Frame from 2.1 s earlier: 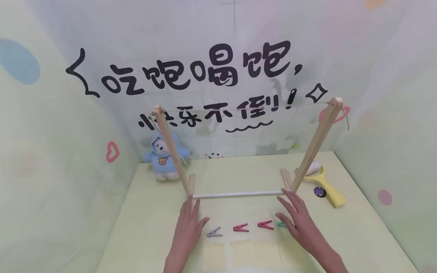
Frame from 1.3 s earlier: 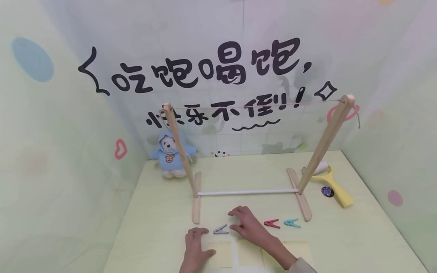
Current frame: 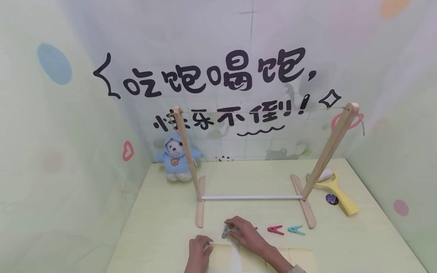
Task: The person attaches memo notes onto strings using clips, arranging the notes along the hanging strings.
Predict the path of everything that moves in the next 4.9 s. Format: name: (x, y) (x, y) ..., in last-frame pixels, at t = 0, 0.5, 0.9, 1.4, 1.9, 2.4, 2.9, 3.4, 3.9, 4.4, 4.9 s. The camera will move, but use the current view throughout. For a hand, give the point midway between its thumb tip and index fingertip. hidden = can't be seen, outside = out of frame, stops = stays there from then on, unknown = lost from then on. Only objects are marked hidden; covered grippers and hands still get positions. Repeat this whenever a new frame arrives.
gray clothespin: (226, 231) (237, 197) (235, 163) (235, 111) (231, 105) (222, 109) (215, 112) (214, 115) stops
yellow memo note: (221, 256) (223, 230) (219, 177) (222, 138) (223, 129) (220, 129) (218, 130) (217, 130) (217, 131) (217, 129) (216, 125)
left hand: (215, 247) (216, 224) (210, 173) (211, 131) (212, 121) (210, 121) (208, 121) (207, 123) (208, 124) (210, 132) (216, 153)
right hand: (227, 230) (240, 200) (242, 161) (239, 108) (235, 99) (224, 104) (217, 109) (215, 112) (238, 114) (282, 163) (288, 196)

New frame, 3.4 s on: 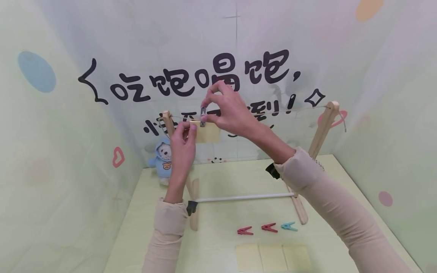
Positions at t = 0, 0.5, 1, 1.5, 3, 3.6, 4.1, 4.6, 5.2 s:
pinkish-red clothespin: (244, 231) (244, 231) (244, 231) (244, 231) (244, 231) (246, 229) (246, 228) (248, 225) (253, 220)
yellow memo note: (249, 257) (249, 257) (249, 257) (249, 257) (249, 257) (249, 252) (247, 251) (246, 251) (243, 246)
left hand: (196, 125) (197, 127) (199, 134) (206, 155) (240, 248) (239, 254) (237, 251) (235, 247) (235, 243)
right hand: (203, 115) (225, 116) (270, 161) (278, 193) (251, 228) (253, 233) (252, 233) (251, 227) (252, 218)

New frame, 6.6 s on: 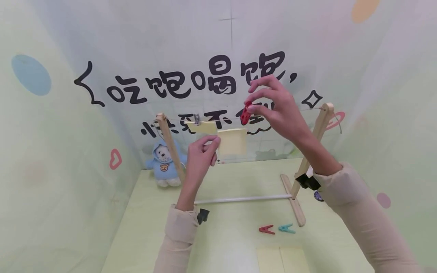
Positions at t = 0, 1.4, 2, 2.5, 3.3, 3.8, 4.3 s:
pinkish-red clothespin: (246, 114) (233, 114) (231, 118) stops
yellow memo note: (232, 142) (233, 134) (232, 135) (232, 136) (232, 131) stops
left hand: (222, 140) (222, 131) (222, 132) (227, 146) (231, 150) (241, 176) (264, 251)
right hand: (249, 105) (232, 109) (229, 113) (230, 114) (272, 148) (298, 199) (302, 223)

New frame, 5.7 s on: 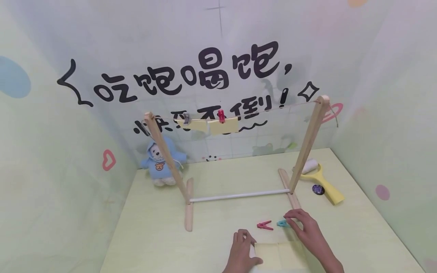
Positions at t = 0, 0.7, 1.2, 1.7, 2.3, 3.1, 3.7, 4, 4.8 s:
red clothespin: (265, 225) (265, 225) (264, 225) (265, 224) (269, 223) (270, 197) (272, 148) (267, 123) (260, 104)
yellow memo note: (268, 256) (264, 252) (264, 251) (264, 252) (264, 251) (262, 228) (257, 172) (254, 148) (254, 131)
left hand: (261, 255) (257, 248) (257, 248) (256, 248) (257, 248) (255, 227) (247, 173) (245, 152) (244, 133)
right hand: (288, 221) (274, 228) (272, 230) (271, 227) (268, 220) (271, 198) (276, 146) (272, 118) (261, 95)

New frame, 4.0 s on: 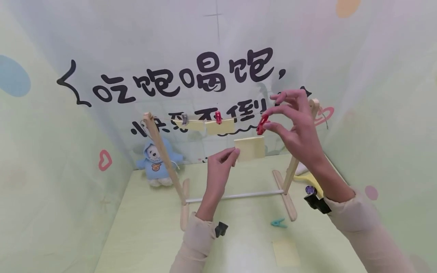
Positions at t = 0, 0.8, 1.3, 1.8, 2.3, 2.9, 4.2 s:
red clothespin: (262, 124) (255, 106) (252, 108) (249, 113) (249, 112) (247, 114) (247, 114)
yellow memo note: (249, 148) (250, 132) (251, 128) (252, 129) (250, 130) stops
left hand: (241, 153) (240, 133) (242, 129) (242, 130) (241, 130) (241, 131) (267, 222)
right hand: (266, 119) (256, 97) (253, 101) (250, 106) (249, 107) (273, 134) (291, 206)

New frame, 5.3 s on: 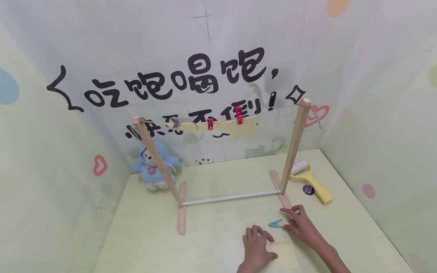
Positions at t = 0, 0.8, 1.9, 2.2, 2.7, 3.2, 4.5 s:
teal clothespin: (276, 224) (275, 224) (285, 219) (290, 206) (292, 167) (284, 128) (273, 109)
yellow memo note: (285, 255) (282, 253) (282, 243) (278, 231) (275, 179) (277, 147) (276, 129)
left hand: (278, 251) (276, 251) (276, 245) (272, 232) (266, 178) (269, 150) (267, 128)
right hand: (284, 220) (282, 227) (289, 217) (292, 203) (293, 166) (287, 124) (274, 104)

